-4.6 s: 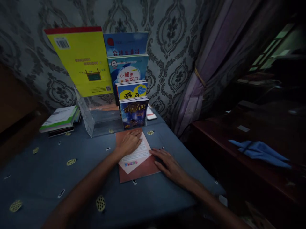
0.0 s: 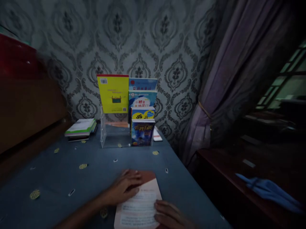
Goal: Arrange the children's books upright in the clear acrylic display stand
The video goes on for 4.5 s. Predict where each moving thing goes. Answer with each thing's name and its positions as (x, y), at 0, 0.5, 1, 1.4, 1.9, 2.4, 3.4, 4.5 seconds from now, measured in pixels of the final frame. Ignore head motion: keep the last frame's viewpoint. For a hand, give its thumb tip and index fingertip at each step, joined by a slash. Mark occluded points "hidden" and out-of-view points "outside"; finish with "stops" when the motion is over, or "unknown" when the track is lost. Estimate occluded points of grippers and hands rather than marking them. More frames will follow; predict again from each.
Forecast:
reddish-brown picture puzzle book: (139, 202) (136, 154) (134, 153) (130, 150) (124, 143) (114, 91) (111, 100) (114, 106)
left hand: (140, 190)/(144, 181) (115, 149)/(123, 148) (117, 145)/(125, 144) (118, 143)/(123, 138) (112, 148)/(119, 135) (100, 99)/(102, 90) (100, 103)/(102, 99) (104, 107)/(104, 107)
right hand: outside/(154, 218) (152, 150)/(147, 147) unknown

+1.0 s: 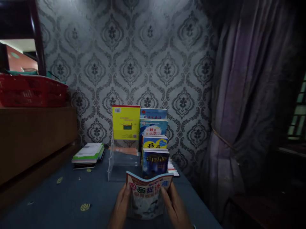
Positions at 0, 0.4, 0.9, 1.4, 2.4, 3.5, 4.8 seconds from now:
reddish-brown picture puzzle book: (147, 197) (142, 190) (135, 179) (127, 121) (122, 127) (125, 134) (125, 134)
left hand: (128, 182)/(136, 180) (129, 180)/(133, 172) (122, 185)/(129, 168) (113, 127)/(117, 119) (112, 129)/(114, 125) (114, 133)/(115, 133) (102, 135)/(104, 132)

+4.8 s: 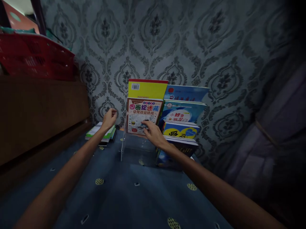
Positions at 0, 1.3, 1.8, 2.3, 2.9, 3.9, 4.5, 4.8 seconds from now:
thin white booklet with gray lines: (97, 130) (98, 139) (95, 170) (134, 207) (159, 221) (158, 218) (159, 219) (157, 219)
left hand: (115, 115)/(116, 113) (101, 148)/(105, 147) (101, 184)/(105, 183) outside (141, 186)/(145, 183) (159, 207)/(163, 194) (152, 202)/(158, 196) (140, 180)/(145, 178)
right hand: (144, 129)/(139, 123) (139, 160)/(133, 156) (140, 185)/(134, 183) (145, 193)/(137, 187) (147, 193)/(139, 180) (167, 190)/(160, 176) (163, 194)/(159, 181) (152, 196)/(146, 189)

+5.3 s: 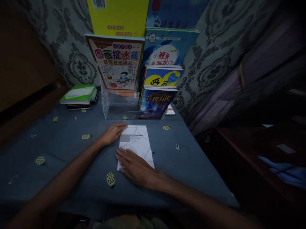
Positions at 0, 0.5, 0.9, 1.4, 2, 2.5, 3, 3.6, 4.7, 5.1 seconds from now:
thin white booklet with gray lines: (136, 146) (141, 146) (138, 147) (136, 145) (128, 123) (117, 54) (118, 65) (118, 68) stops
left hand: (124, 130)/(128, 127) (125, 130)/(128, 128) (124, 129)/(123, 127) (128, 137)/(128, 131) (114, 118)/(119, 111) (95, 50)/(102, 40) (101, 61)/(107, 54) (102, 67)/(99, 63) (102, 66)/(103, 64) (103, 67)/(104, 63)
right hand: (120, 170)/(114, 156) (137, 136)/(138, 127) (140, 140)/(141, 131) (143, 140)/(144, 130) (139, 122)/(142, 125) (136, 56)/(137, 61) (134, 69)/(132, 54) (131, 80)/(133, 64) (128, 100)/(127, 88) (132, 113)/(129, 104)

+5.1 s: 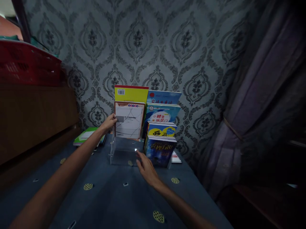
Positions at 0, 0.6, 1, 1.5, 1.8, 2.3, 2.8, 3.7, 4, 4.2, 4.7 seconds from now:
green book with white text panel: (87, 135) (87, 135) (87, 135) (87, 135) (87, 135) (91, 135) (91, 136) (91, 138) (89, 144) (86, 158) (88, 199)
left hand: (117, 121)/(119, 118) (117, 121)/(120, 116) (118, 121)/(120, 116) (119, 123)/(121, 117) (112, 125)/(114, 119) (94, 149)/(96, 139) (90, 144)/(93, 144) (87, 148)/(92, 142) (82, 156)/(89, 152) (76, 175)/(85, 170) outside/(92, 218)
right hand: (137, 161)/(135, 150) (137, 171)/(134, 160) (135, 174)/(132, 164) (134, 178)/(131, 169) (134, 179)/(132, 170) (134, 180)/(132, 172) (134, 180)/(131, 172) (133, 181)/(130, 173) (133, 182)/(129, 174) (133, 182)/(129, 174) (129, 188)/(124, 181)

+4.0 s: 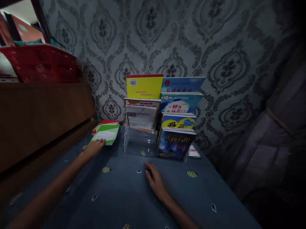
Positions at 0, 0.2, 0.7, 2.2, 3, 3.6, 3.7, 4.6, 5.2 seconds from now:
green book with white text panel: (105, 134) (103, 147) (107, 181) (172, 211) (172, 210) (174, 211) (174, 211) (177, 210) (172, 209)
left hand: (100, 144)/(105, 142) (96, 160)/(103, 157) (97, 211)/(110, 196) outside (148, 180)/(149, 169) (152, 228)/(157, 219) (158, 221)/(162, 208) outside outside
right hand: (146, 171)/(143, 164) (147, 172)/(143, 164) (143, 176)/(138, 169) (163, 186)/(158, 171) (175, 184)/(168, 172) (176, 185)/(168, 173) (177, 184)/(169, 172) (177, 181)/(170, 169) (175, 189)/(169, 174)

